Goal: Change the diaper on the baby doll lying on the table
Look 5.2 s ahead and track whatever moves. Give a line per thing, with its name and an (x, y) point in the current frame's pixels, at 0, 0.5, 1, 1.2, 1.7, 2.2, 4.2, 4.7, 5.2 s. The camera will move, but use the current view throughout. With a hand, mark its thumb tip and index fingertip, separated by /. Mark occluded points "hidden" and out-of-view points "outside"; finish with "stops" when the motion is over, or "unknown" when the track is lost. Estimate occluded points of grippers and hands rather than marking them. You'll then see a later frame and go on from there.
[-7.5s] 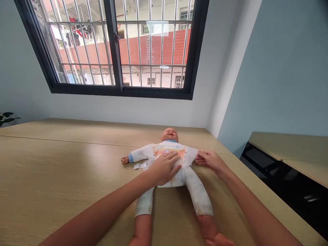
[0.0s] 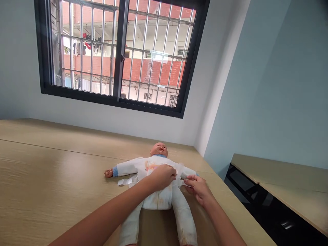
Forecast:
left hand: (174, 178)/(173, 179) (176, 185)/(172, 188) (174, 189)/(177, 173) (175, 190)/(177, 170) (173, 182)/(179, 165) (130, 181)/(130, 178) (143, 174)/(138, 177) (141, 176)/(136, 177) (142, 179)/(138, 181)
right hand: (183, 181)/(188, 178) (184, 183)/(191, 180) (176, 176)/(181, 173) (172, 176)/(175, 173) (169, 175)/(171, 175) (149, 173)/(147, 172) (146, 176)/(152, 177) (145, 174)/(156, 179) unknown

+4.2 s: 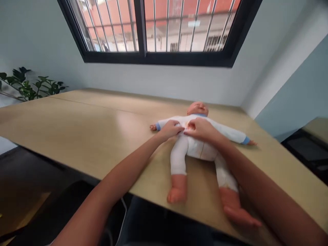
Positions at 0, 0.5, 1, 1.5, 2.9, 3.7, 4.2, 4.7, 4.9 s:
white patterned diaper: (200, 143) (199, 145) (202, 142) (201, 142) (207, 141) (202, 144) stops
left hand: (184, 129)/(180, 131) (181, 130)/(177, 131) (183, 133)/(179, 134) (181, 132)/(177, 133) (199, 132)/(195, 133) (200, 129)/(197, 128) (187, 130)/(189, 131) (184, 134)/(190, 134) (185, 134)/(190, 134)

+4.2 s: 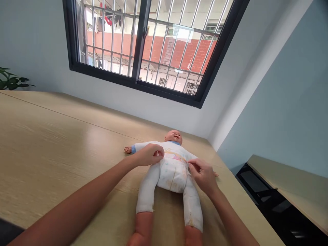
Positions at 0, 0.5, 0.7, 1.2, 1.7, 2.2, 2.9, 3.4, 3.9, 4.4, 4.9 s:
left hand: (161, 158)/(163, 158) (158, 161)/(163, 161) (158, 161)/(163, 162) (161, 158)/(168, 161) (158, 160)/(163, 157) (160, 156)/(165, 157) (166, 159)/(168, 160) (153, 153)/(156, 156) (164, 160)/(168, 155) (166, 167)/(159, 167) (175, 159)/(168, 159)
right hand: (190, 164)/(187, 166) (189, 174)/(188, 173) (186, 171)/(185, 173) (186, 167)/(180, 165) (188, 169)/(185, 167) (184, 165)/(184, 165) (182, 167)/(185, 168) (191, 166)/(195, 173) (187, 167)/(191, 177) (187, 167)/(192, 177) (180, 162)/(182, 166)

